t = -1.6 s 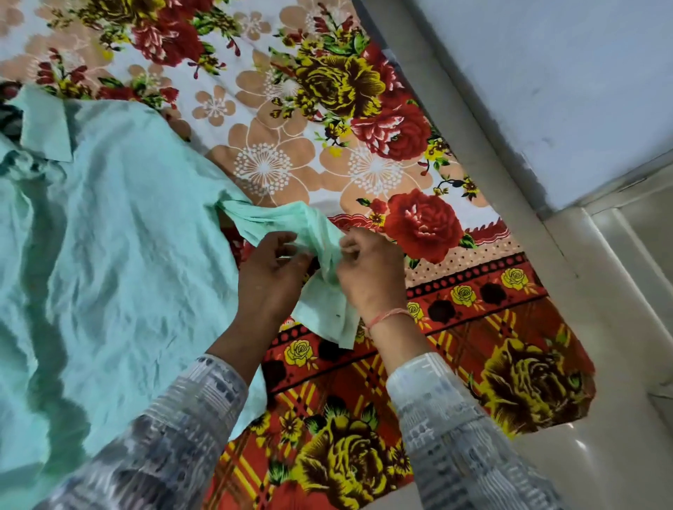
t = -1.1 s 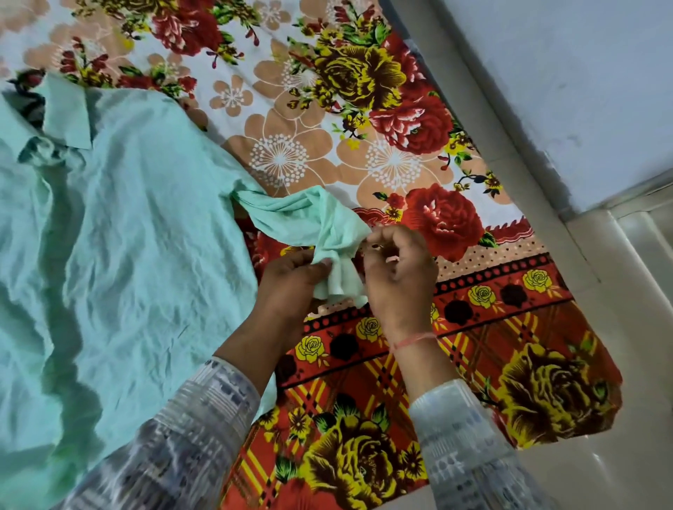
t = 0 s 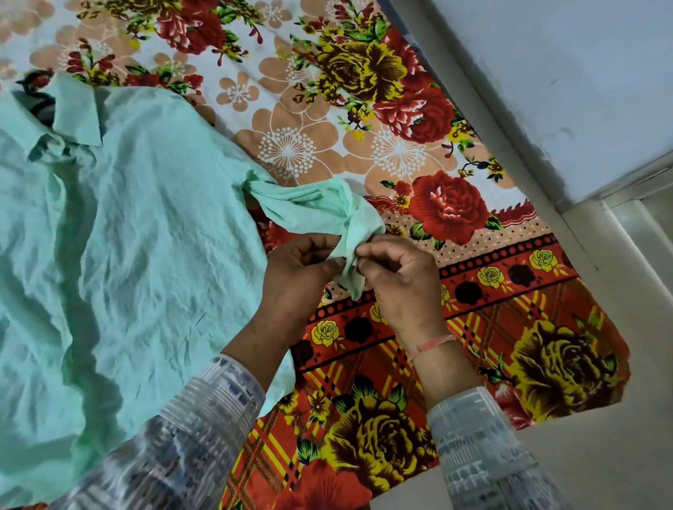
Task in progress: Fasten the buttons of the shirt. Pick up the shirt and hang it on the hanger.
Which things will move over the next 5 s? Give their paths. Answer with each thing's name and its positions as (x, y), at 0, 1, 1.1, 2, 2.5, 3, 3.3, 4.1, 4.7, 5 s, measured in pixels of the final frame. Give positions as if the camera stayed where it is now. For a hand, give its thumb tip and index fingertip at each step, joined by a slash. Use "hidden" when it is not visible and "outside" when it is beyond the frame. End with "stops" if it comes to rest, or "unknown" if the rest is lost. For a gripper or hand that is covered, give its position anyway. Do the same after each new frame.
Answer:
mint green shirt: (95, 273) (99, 266) (99, 265) (105, 267) (93, 275) (83, 288) (71, 285) (50, 295) (75, 260) (44, 246)
black plastic hanger: (40, 103) (40, 103) (40, 103) (40, 103) (40, 103) (40, 103) (40, 103) (40, 103) (40, 106) outside
left hand: (338, 266)/(340, 246) (330, 263)/(335, 245) (325, 263)/(337, 249) (340, 263)/(340, 248) (342, 272)/(347, 259) (338, 273)/(358, 275) (304, 258)/(314, 258) (13, 213)/(18, 194) outside outside
right hand: (361, 261)/(359, 251) (347, 256)/(346, 262) (349, 256)/(348, 265) (361, 259)/(355, 250) (360, 265)/(359, 270) (364, 268)/(370, 255) (394, 281)/(389, 269) (57, 212)/(67, 199) (96, 102)/(94, 77) (49, 83)/(43, 73)

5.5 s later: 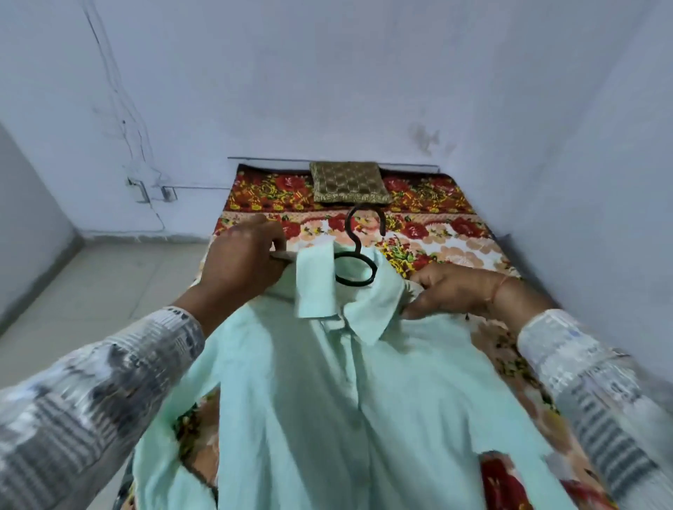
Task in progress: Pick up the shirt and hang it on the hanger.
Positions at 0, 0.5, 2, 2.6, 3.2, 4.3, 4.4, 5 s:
mint green shirt: (352, 405) hidden hidden hidden outside (368, 494) (367, 498) (368, 505)
black plastic hanger: (354, 267) hidden hidden hidden (357, 363) (350, 377) (350, 381) (350, 372)

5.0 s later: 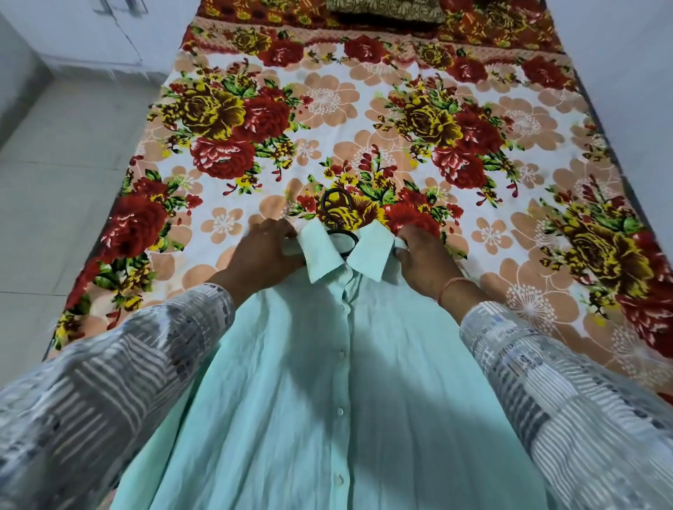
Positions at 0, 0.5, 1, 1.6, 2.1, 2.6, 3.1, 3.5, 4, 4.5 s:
mint green shirt: (342, 384) (372, 401) hidden hidden hidden hidden hidden hidden hidden hidden
black plastic hanger: (341, 240) (390, 149) hidden hidden hidden hidden hidden hidden hidden hidden
left hand: (309, 261)/(290, 237) (370, 160)/(299, 187) unknown
right hand: (400, 251)/(402, 245) (480, 209)/(489, 193) unknown

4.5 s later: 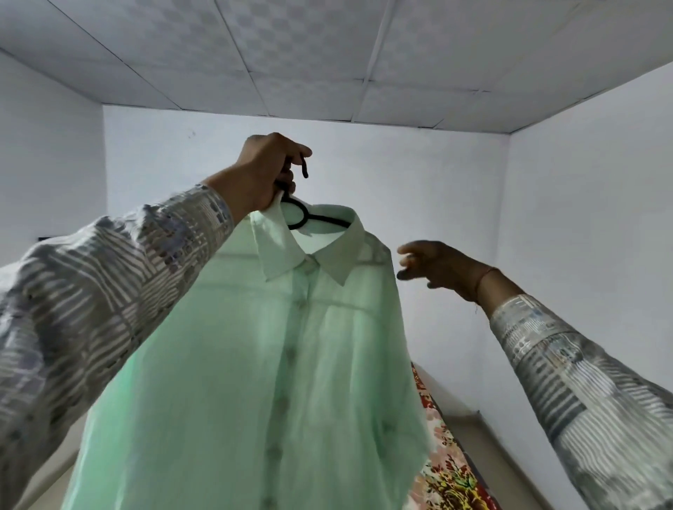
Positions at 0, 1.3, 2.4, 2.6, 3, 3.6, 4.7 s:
mint green shirt: (279, 368) (288, 376) (338, 390) (334, 403) (317, 423) (302, 415) (440, 508)
black plastic hanger: (292, 212) (308, 232) (335, 223) (333, 231) (337, 249) (323, 226) (463, 284)
left hand: (293, 172)/(309, 163) (317, 170)/(338, 162) (313, 186)/(305, 174) (324, 179)/(320, 163) (327, 193)/(339, 183) (320, 174)/(323, 172) (441, 214)/(448, 249)
right hand: (397, 269)/(395, 259) (310, 209)/(312, 202) (317, 177)/(317, 172) (316, 181)/(314, 174) (336, 210)/(350, 188) (342, 290)/(331, 283) (554, 306)/(548, 312)

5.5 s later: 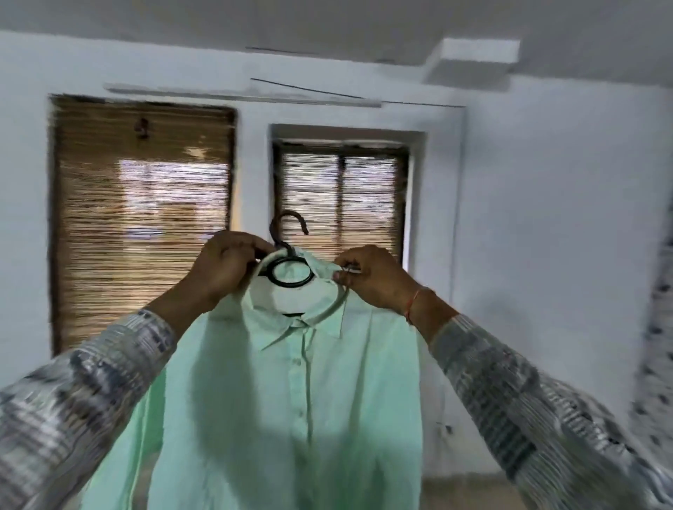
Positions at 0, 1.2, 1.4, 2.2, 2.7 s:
mint green shirt: (289, 405) (660, 345) outside outside outside
black plastic hanger: (289, 270) outside outside outside outside
left hand: (249, 257)/(274, 256) outside outside outside outside
right hand: (335, 276)/(336, 277) outside outside outside outside

